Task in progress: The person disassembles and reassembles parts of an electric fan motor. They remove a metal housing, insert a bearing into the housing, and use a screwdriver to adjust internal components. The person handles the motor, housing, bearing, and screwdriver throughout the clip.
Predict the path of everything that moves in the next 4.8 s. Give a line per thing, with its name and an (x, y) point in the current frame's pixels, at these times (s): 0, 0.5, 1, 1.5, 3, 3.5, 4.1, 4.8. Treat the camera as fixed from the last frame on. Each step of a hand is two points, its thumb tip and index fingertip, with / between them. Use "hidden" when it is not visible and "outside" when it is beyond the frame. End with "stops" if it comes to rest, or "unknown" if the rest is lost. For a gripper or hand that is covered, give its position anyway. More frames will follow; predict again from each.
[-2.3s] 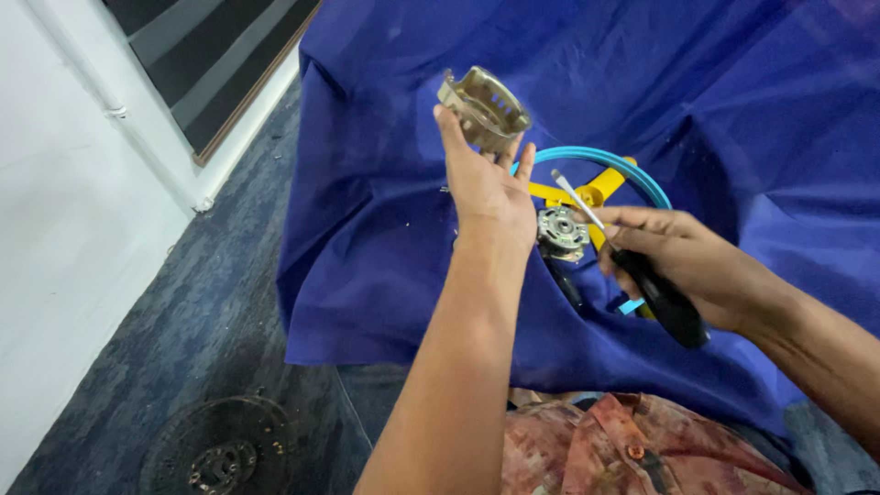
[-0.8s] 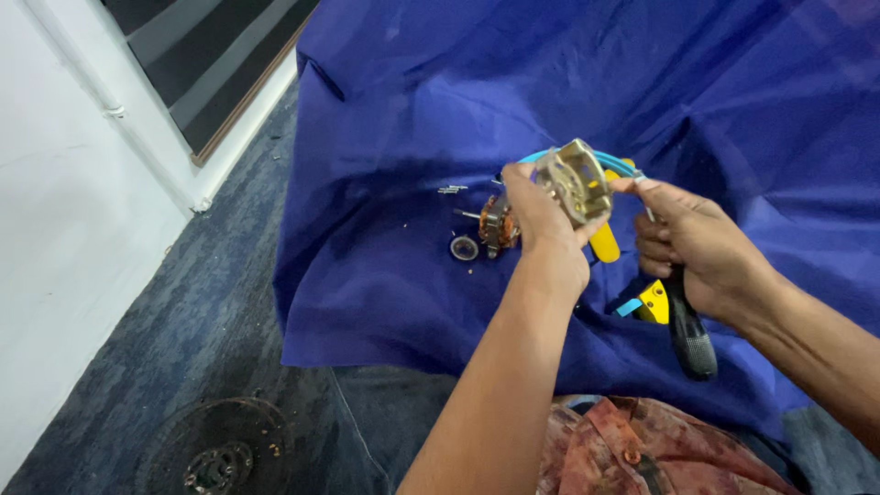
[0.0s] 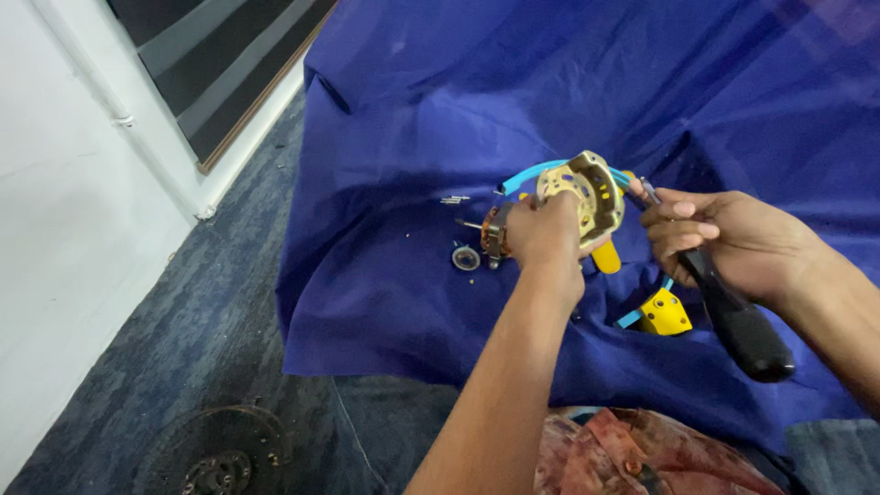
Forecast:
brass-colored metal motor housing: (583, 201) (546, 197) (528, 195) (533, 207) (563, 204) (518, 214) (485, 192) (477, 199)
black-handled flat screwdriver: (707, 279) (680, 280) (662, 274) (672, 296) (654, 227) (645, 240) (625, 258) (598, 269)
left hand: (574, 191)/(567, 181) (545, 201)/(542, 192) (527, 201)/(517, 194) (533, 198)/(520, 197) (524, 172)/(551, 187) (520, 207)/(515, 207) (439, 172)/(473, 177) (438, 172)/(465, 184)
right hand: (656, 191)/(647, 191) (666, 212)/(642, 212) (657, 218)/(631, 218) (646, 274)/(629, 265) (642, 254)/(645, 217) (635, 235)/(621, 233) (621, 268)/(617, 248) (588, 285)/(606, 249)

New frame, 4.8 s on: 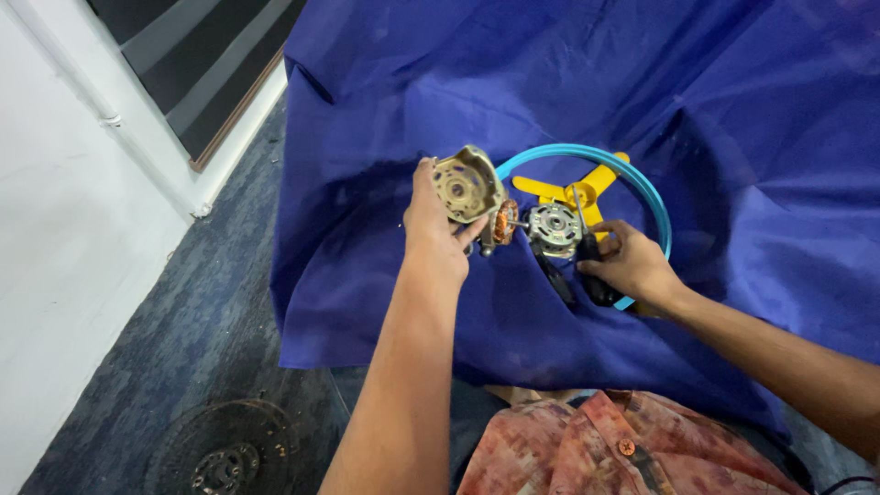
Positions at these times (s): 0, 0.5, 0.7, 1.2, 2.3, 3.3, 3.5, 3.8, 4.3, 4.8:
brass-colored metal motor housing: (466, 186) (576, 214) (589, 233) (600, 233) (615, 218) (628, 211) (626, 211) (626, 211) (616, 191) (627, 187)
black-handled flat screwdriver: (590, 252) (611, 280) stops
left hand: (425, 159)/(454, 171) (558, 171)/(570, 193) (540, 196)/(549, 217) (473, 227)/(465, 234) (597, 217)/(598, 199) (593, 192)/(589, 190) (590, 195)/(588, 189) (594, 188)/(598, 182) (591, 147)/(603, 173) (612, 147)/(616, 176)
right hand: (582, 269)/(600, 232) (570, 266)/(591, 157) (583, 279)/(582, 201) (586, 271)/(608, 208) (584, 257)/(600, 188) (590, 249)/(600, 183) (589, 248)/(600, 182) (591, 250)/(599, 182) (599, 231)/(616, 160) (623, 195)/(628, 163)

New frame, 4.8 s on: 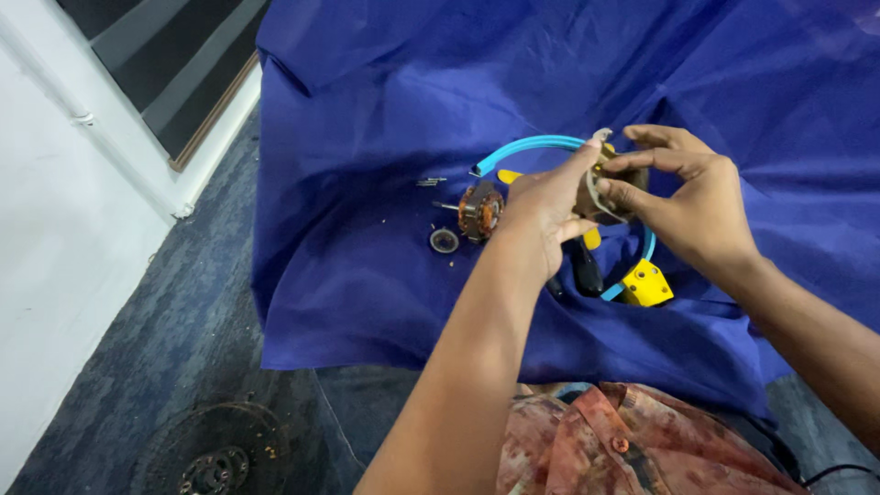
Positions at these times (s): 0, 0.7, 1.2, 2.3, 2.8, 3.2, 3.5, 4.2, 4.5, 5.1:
brass-colored metal motor housing: (610, 182) (607, 199) (638, 171) (649, 159) (637, 164) (625, 182) (609, 194) (511, 283) (477, 297) (472, 280)
round silver bearing retainer cap: (443, 241) (443, 241) (443, 241) (443, 241) (443, 241) (443, 241) (443, 241) (443, 241) (436, 243) (449, 209)
small metal bearing: hidden hidden hidden (637, 165) (628, 173) (617, 190) (601, 197) (511, 281) (486, 292) (487, 283)
left hand: (595, 142)/(600, 171) (599, 181)/(618, 186) (622, 160)/(631, 170) (609, 158)/(620, 159) (603, 164)/(615, 174) (589, 173)/(600, 182) (574, 180)/(587, 183) (430, 232)/(418, 224) (436, 244)/(422, 245) (444, 207)/(438, 206)
right hand: (608, 191)/(611, 158) (626, 214)/(607, 194) (650, 187)/(638, 157) (651, 175)/(646, 147) (640, 177)/(640, 161) (624, 189)/(620, 156) (645, 178)/(638, 167) (544, 265)/(544, 266) (520, 277)/(520, 273) (532, 246)/(527, 243)

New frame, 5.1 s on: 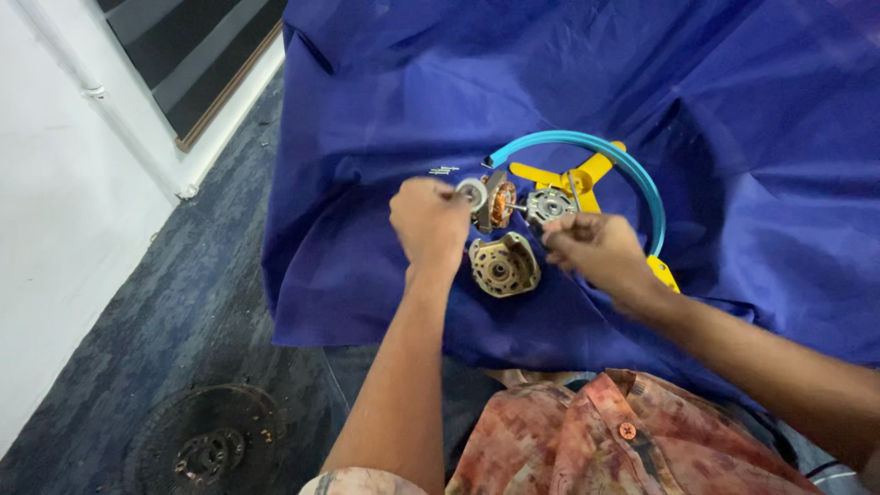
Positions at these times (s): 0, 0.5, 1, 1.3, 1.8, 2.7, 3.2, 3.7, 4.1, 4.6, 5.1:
round silver bearing retainer cap: (470, 194) (614, 126) (639, 120) (637, 107) (625, 129) (659, 141) (662, 153) (683, 145) (698, 123) (709, 120) (684, 88)
toothed metal spring washer: hidden (614, 128) hidden hidden hidden (633, 113) (676, 103) (689, 127) (695, 93) (712, 86) (719, 71)
left hand: (464, 193)/(457, 192) (610, 120)/(587, 115) (617, 117)/(630, 130) (644, 112)/(656, 138) (587, 111)/(617, 135) (630, 108)/(625, 112) (658, 116)/(657, 108) (666, 139)/(672, 133) (665, 82)/(639, 55) (708, 86)/(700, 62) (671, 80)/(664, 93)
right hand: (548, 236)/(543, 234) (647, 125)/(610, 136) (645, 138)/(635, 139) (645, 137)/(659, 110) (631, 147)/(632, 115) (671, 122)/(644, 139) (673, 131)/(646, 142) (701, 98)/(667, 118) (721, 83)/(695, 104) (730, 81)/(697, 93) (745, 65)/(717, 73)

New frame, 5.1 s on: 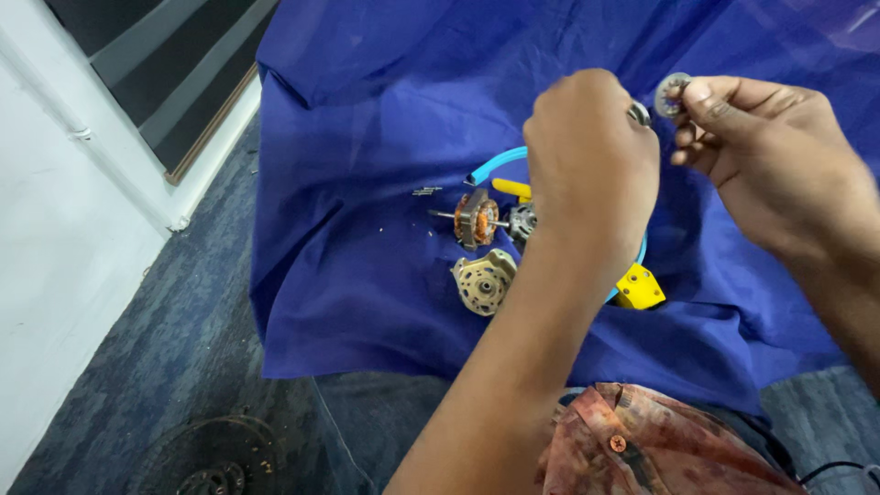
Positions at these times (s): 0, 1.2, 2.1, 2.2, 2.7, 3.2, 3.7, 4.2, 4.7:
round silver bearing retainer cap: (639, 114) (692, 39) (707, 35) (706, 35) (696, 33) (694, 40) (717, 59) (698, 50) (676, 67)
toothed metal spring washer: (672, 95) (725, 49) (736, 43) (734, 43) (726, 42) (723, 50) (724, 57) (725, 63) (696, 76)
left hand: (626, 107)/(621, 118) (720, 52)/(718, 83) (720, 54)/(713, 88) (720, 50)/(715, 85) (710, 51)/(714, 86) (712, 55)/(708, 85) (726, 66)/(709, 87) (718, 58)/(694, 85) (697, 71)/(677, 99)
right hand: (697, 89)/(671, 97) (766, 40)/(728, 51) (747, 60)/(709, 59) (750, 61)/(706, 65) (748, 57)/(697, 52) (769, 41)/(730, 55) (753, 43)/(744, 68) (791, 20)/(738, 51) (723, 72)/(698, 82)

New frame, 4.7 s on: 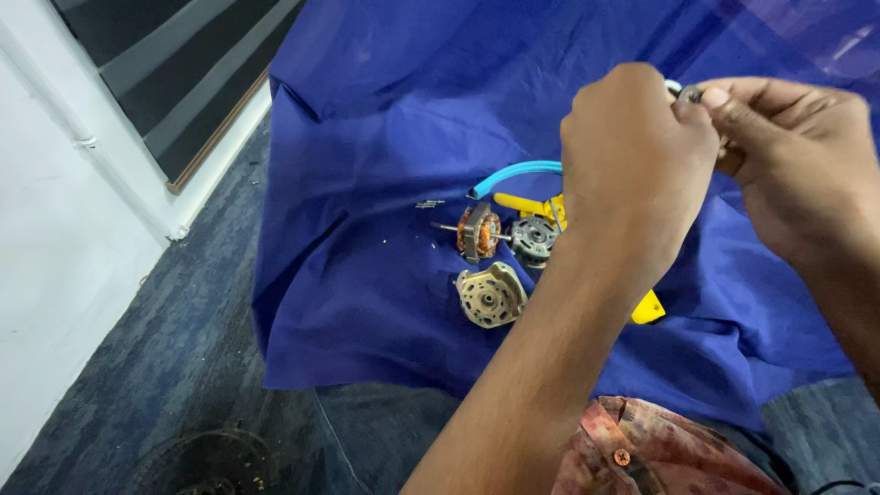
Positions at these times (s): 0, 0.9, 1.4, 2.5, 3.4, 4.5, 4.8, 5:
round silver bearing retainer cap: (672, 88) (577, 164) (572, 188) (601, 177) (609, 182) (592, 219) (576, 220) (564, 223)
toothed metal spring washer: (692, 96) (599, 172) (590, 188) (600, 184) (606, 185) hidden hidden hidden
left hand: (692, 92)/(673, 117) (597, 163)/(583, 182) (587, 188)/(584, 200) (599, 185)/(591, 168) (611, 177)/(607, 178) (582, 198)/(588, 227) (563, 208)/(561, 227) (549, 216)/(551, 231)
right hand: (717, 92)/(694, 101) (646, 176)/(628, 189) (610, 190)/(598, 205) (625, 205)/(621, 186) (627, 189)/(614, 183) (606, 212)/(590, 225) (597, 215)/(582, 223) (585, 222)/(571, 228)

